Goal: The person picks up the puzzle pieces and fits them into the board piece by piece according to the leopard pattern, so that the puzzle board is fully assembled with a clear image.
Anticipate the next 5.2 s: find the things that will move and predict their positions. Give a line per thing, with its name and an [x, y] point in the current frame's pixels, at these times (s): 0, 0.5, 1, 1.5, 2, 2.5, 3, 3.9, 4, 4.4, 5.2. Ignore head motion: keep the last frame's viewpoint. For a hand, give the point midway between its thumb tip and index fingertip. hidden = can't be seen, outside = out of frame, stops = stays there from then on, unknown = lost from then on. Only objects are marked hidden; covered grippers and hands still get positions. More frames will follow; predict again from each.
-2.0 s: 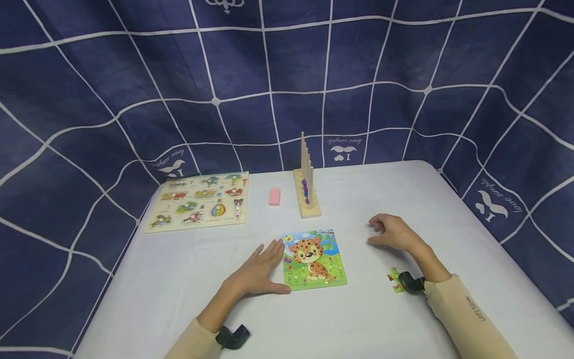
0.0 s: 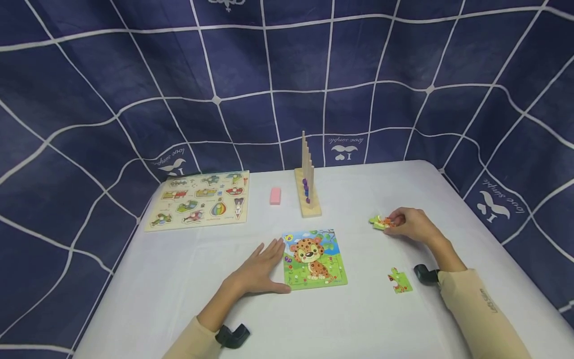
orange and green jigsaw piece with leopard body: [382, 222] [361, 231] [344, 244] [324, 265] [319, 268] [317, 270] stops
right hand: [388, 228] [367, 236] [348, 250] [327, 271] [319, 278] [318, 279] [317, 278] [308, 280] stops

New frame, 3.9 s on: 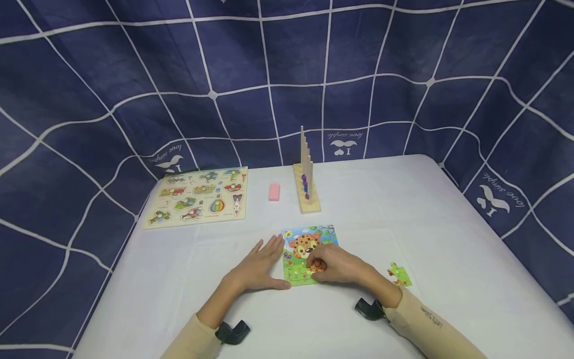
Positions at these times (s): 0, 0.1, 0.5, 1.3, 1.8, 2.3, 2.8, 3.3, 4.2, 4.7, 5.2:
mostly green corner jigsaw piece: [399, 274] [399, 274] [399, 274] [399, 274] [399, 274] [399, 274] [399, 274] [400, 275] [399, 273] [378, 269] [341, 265]
right hand: [308, 276] [309, 276] [311, 274] [311, 275] [317, 271] [343, 271] [379, 271] [399, 280] [399, 278] [376, 274] [342, 271]

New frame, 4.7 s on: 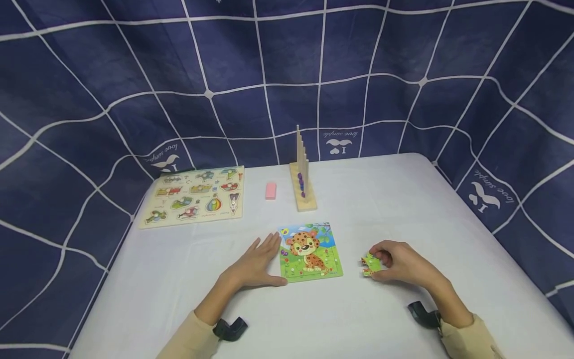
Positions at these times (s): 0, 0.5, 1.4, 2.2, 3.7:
mostly green corner jigsaw piece: [372, 264] [337, 261] [332, 260] stops
right hand: [371, 270] [338, 268] [326, 265] stops

